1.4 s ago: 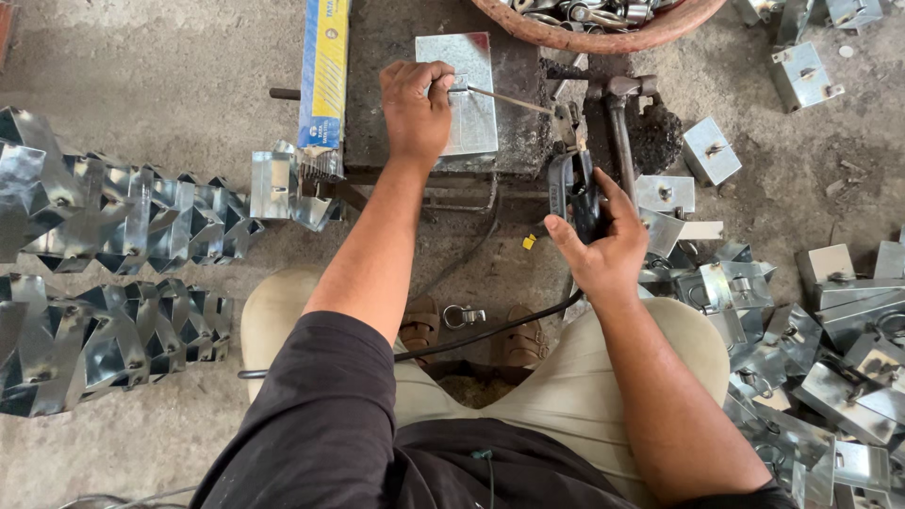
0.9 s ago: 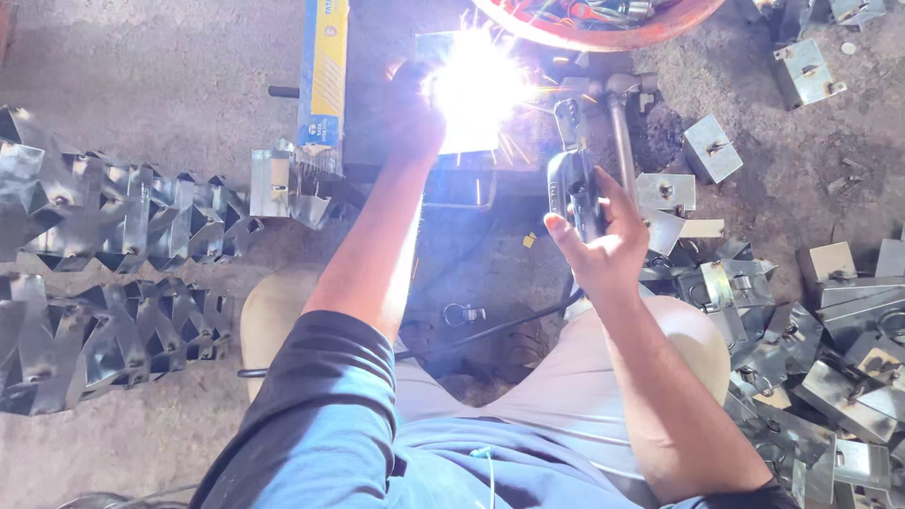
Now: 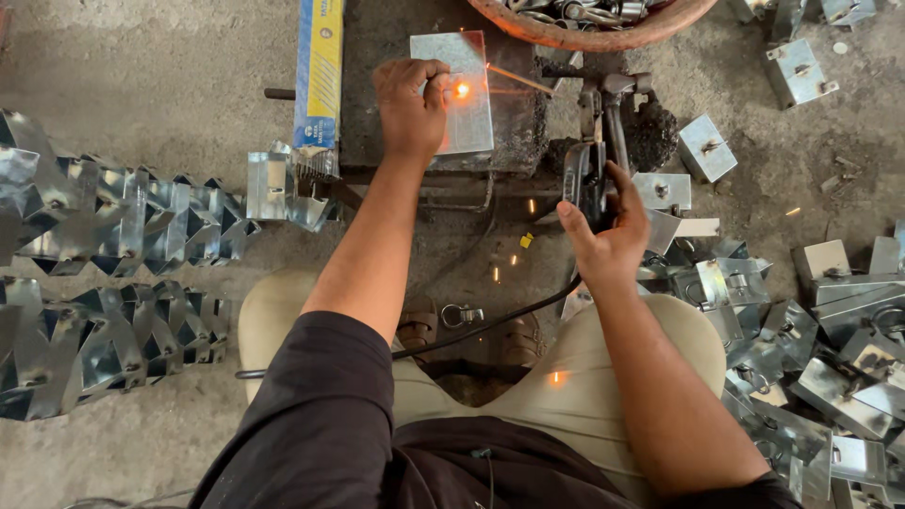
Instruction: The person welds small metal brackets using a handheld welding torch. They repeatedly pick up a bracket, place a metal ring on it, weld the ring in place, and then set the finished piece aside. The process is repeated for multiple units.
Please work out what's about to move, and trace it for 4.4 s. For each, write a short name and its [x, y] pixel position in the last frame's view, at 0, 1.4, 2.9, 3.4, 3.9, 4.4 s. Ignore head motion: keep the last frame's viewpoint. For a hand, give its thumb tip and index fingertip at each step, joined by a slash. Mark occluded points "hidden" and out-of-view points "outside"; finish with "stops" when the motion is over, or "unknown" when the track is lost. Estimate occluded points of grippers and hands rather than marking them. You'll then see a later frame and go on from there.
black welding electrode holder: [587, 177] [676, 213] [589, 215] stops
galvanized box bracket with ring: [454, 92] [440, 122] [469, 127] stops
left hand: [440, 77]/[443, 71] [381, 199]/[477, 197] [405, 187]/[398, 84] [408, 184]/[401, 83] stops
right hand: [562, 205]/[606, 166] [670, 238]/[690, 199] [571, 243]/[604, 204] stops

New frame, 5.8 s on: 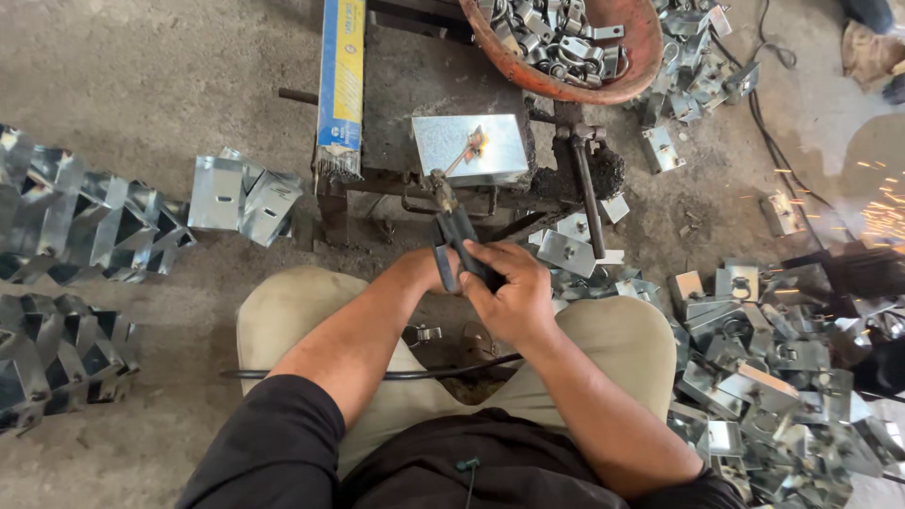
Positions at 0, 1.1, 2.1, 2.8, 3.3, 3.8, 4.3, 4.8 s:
black welding electrode holder: [460, 240] [454, 230] [463, 228] [696, 329] [645, 394] [649, 387] stops
galvanized box bracket with ring: [470, 147] [470, 147] [470, 147] [455, 138] [556, 196] outside outside hidden
left hand: [470, 290]/[478, 276] [470, 290]/[466, 274] [475, 291]/[473, 263] [415, 186]/[404, 83] [574, 245]/[589, 178] [729, 393]/[770, 340] [362, 252]/[358, 227] [288, 298]/[273, 292]
right hand: [467, 276]/[470, 241] [462, 268]/[463, 235] [477, 263]/[480, 230] [737, 322]/[704, 310] [665, 402]/[645, 411] [685, 433]/[677, 437] [738, 360]/[734, 361] [506, 268]/[507, 248]

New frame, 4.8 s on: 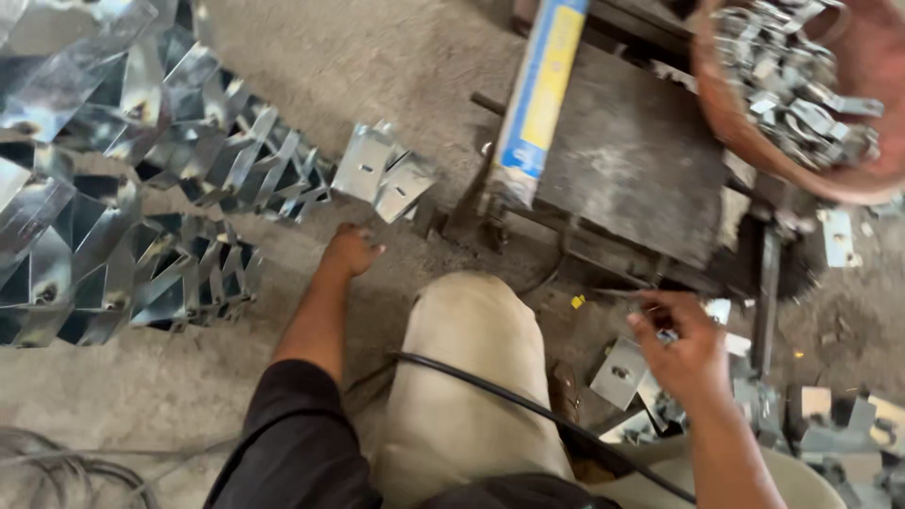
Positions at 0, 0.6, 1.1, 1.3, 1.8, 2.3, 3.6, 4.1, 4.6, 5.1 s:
slotted galvanized box bracket: [363, 163] [348, 133] [431, 165] [600, 243] [655, 271] [644, 268] [621, 242] stops
metal ring with clip: hidden hidden hidden hidden hidden hidden [661, 196] [618, 194] [621, 200] [611, 201]
metal-handled hammer: [768, 283] [768, 283] [768, 283] [768, 283] [768, 283] [768, 283] [752, 257] [758, 258] outside [745, 276]
left hand: [386, 248]/[374, 237] [391, 203]/[374, 192] [373, 189]/[379, 143] [473, 204]/[503, 188] [597, 282]/[581, 270] [732, 217]/[717, 200] [677, 167]/[671, 174] [639, 167]/[631, 159] [647, 179]/[632, 169] [621, 181]/[626, 157]
right hand: [640, 318]/[648, 297] [610, 316]/[613, 294] [642, 310]/[652, 284] [654, 302]/[664, 280] [631, 285]/[633, 270] [600, 284]/[595, 268] [696, 278]/[730, 271] [718, 291]/[728, 283] outside [707, 336]/[702, 334]

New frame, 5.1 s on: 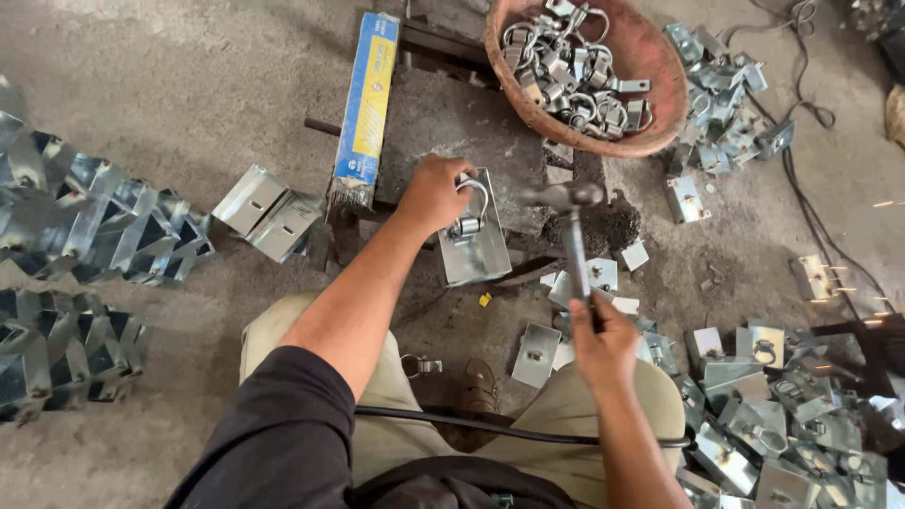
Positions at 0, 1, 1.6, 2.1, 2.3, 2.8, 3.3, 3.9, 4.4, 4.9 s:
black welding electrode holder: [675, 443] [675, 443] [673, 465] [730, 353] [669, 281] [564, 269] [549, 266] [545, 265] [541, 261] [591, 258]
slotted galvanized box bracket: [472, 230] [479, 200] [471, 192] [471, 179] [470, 177] [469, 178] [471, 178] [470, 174] [468, 171] [473, 182]
left hand: [472, 190]/[470, 170] [478, 248]/[474, 226] [470, 178]/[468, 173] [465, 164]/[468, 157] [467, 163]/[468, 156] [466, 163]/[467, 158] [465, 164]/[468, 156] [466, 161]/[467, 153] [454, 163]/[461, 148] [453, 180]/[424, 157]
right hand: [574, 302]/[574, 304] [583, 284]/[599, 271] [672, 446]/[659, 454] [713, 348]/[710, 344] [667, 280]/[651, 278] [532, 291]/[566, 254] [516, 290]/[552, 253] [515, 290]/[551, 251] [514, 288]/[552, 250] [573, 273]/[586, 245]

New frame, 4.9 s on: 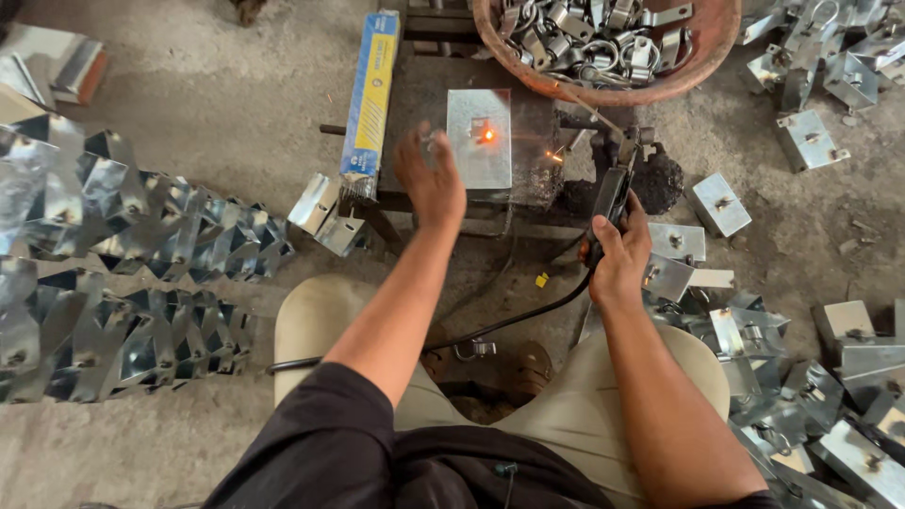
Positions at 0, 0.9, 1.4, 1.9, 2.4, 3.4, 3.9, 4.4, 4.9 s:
black welding electrode holder: [612, 198] [666, 232] [644, 235] [606, 242] [587, 239] [586, 242] [622, 219] [486, 265] [472, 253]
slotted galvanized box bracket: [479, 139] [498, 162] [513, 161] [503, 175] [509, 165] [510, 168] [505, 165] [490, 169] [490, 169]
left hand: [456, 141]/[426, 123] [438, 215]/[517, 217] [467, 204]/[456, 138] [444, 214]/[449, 140] [448, 207]/[452, 138] [449, 208]/[451, 136] [452, 212]/[450, 109] [502, 324]/[500, 295] [510, 313]/[516, 291]
right hand: [596, 218]/[620, 186] [658, 240]/[652, 224] [624, 253]/[650, 221] [578, 258]/[612, 220] [572, 254]/[593, 222] [573, 253]/[590, 222] [611, 237]/[626, 197] [498, 295]/[501, 257] [480, 276]/[483, 240]

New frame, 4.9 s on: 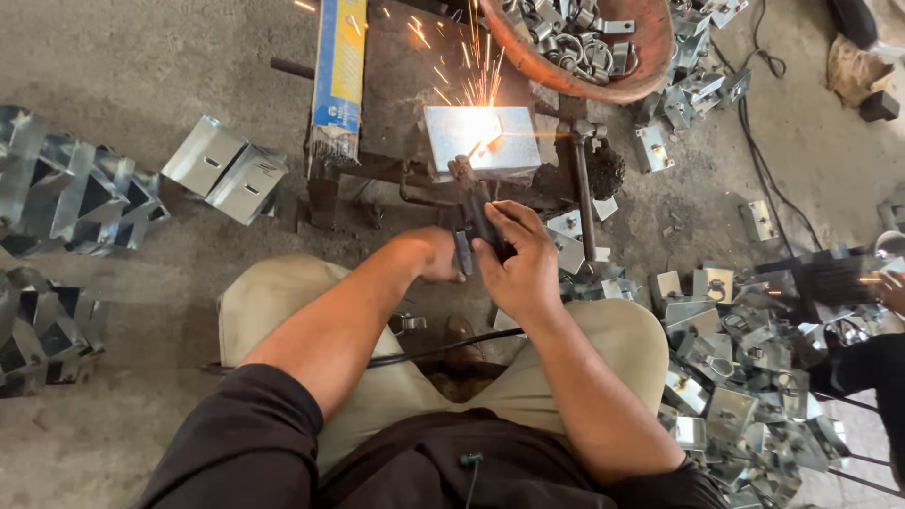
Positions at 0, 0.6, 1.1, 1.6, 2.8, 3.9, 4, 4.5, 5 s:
black welding electrode holder: [478, 219] [470, 211] [474, 214] [542, 197] [659, 401] hidden hidden hidden hidden
slotted galvanized box bracket: [481, 140] [481, 140] [481, 140] [481, 140] [621, 242] hidden hidden hidden hidden
slotted galvanized box bracket: [247, 185] [247, 185] [247, 185] [247, 185] [247, 185] [247, 185] [247, 185] [247, 185] [234, 170]
left hand: [459, 283]/[459, 262] [461, 281]/[461, 256] [463, 278]/[457, 253] [459, 275]/[460, 236] [594, 255]/[646, 212] [316, 265]/[303, 245] [299, 283]/[282, 265] [304, 246]/[276, 233] [296, 217]/[279, 217]
right hand: [479, 243]/[488, 207] [474, 240]/[482, 203] [478, 238]/[486, 200] [543, 229]/[572, 181] [665, 418]/[653, 428] [633, 277]/[634, 272] [581, 253]/[585, 243] [427, 177]/[449, 124] [415, 177]/[429, 128]

